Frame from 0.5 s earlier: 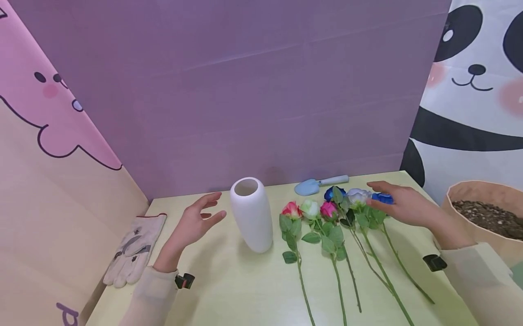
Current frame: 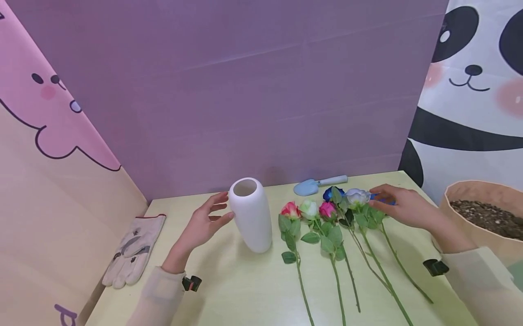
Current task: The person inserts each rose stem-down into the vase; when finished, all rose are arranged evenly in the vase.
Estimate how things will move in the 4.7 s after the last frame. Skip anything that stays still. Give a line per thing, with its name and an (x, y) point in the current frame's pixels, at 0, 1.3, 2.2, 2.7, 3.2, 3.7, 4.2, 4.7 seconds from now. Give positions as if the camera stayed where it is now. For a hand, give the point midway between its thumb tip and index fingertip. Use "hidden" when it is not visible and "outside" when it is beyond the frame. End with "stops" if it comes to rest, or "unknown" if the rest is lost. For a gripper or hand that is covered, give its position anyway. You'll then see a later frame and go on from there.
blue rose: (381, 217) (381, 217) (381, 217) (381, 217) (382, 218) (382, 214) (382, 207) (377, 198)
right hand: (374, 197) (383, 216) (391, 228) (392, 233) (392, 232) (391, 223) (388, 213) (380, 201)

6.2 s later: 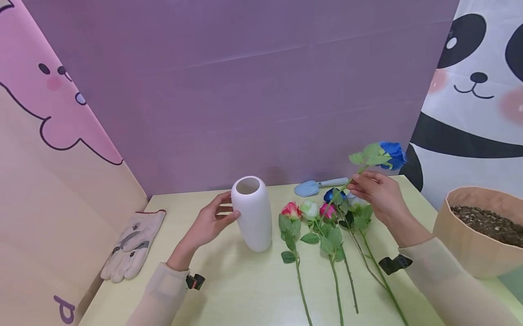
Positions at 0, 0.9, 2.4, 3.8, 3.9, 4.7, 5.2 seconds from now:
blue rose: (358, 176) (340, 164) (319, 146) (292, 154) (289, 155) (278, 158) (269, 161)
right hand: (361, 176) (346, 165) (325, 149) (296, 160) (293, 161) (280, 166) (274, 171)

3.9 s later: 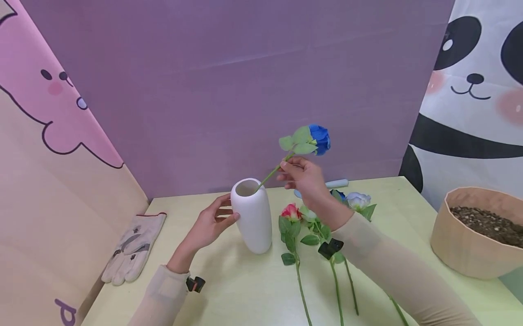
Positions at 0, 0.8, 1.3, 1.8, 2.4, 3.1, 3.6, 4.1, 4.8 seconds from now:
blue rose: (288, 157) (277, 160) (268, 163) (262, 169) stops
right hand: (291, 163) (279, 168) (273, 173) (268, 178) (268, 179) (282, 184) (296, 189) (312, 196) (332, 204)

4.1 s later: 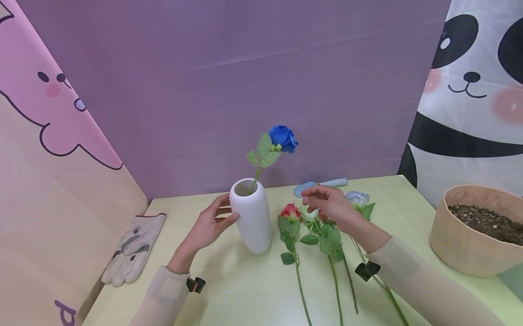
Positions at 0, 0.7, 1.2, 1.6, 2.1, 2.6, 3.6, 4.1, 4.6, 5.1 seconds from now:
pale blue-white rose: (363, 213) (363, 213) (363, 213) (363, 213) (363, 213) (363, 213) (366, 245) (364, 246) (366, 245) (368, 238)
right hand: (311, 196) (330, 203) (346, 208) (353, 213) (362, 222) (371, 232) (374, 245) (372, 246) (374, 245) (376, 236)

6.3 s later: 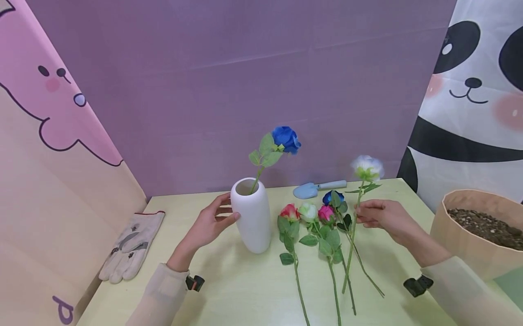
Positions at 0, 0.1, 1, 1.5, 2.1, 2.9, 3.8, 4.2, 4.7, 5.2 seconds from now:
pale blue-white rose: (356, 211) (356, 208) (347, 183) (346, 169) (340, 157) (334, 149) (321, 150) (314, 150) (304, 152) (299, 149)
right hand: (361, 207) (360, 206) (351, 181) (349, 169) (342, 159) (337, 150) (323, 152) (316, 153) (305, 156) (299, 155)

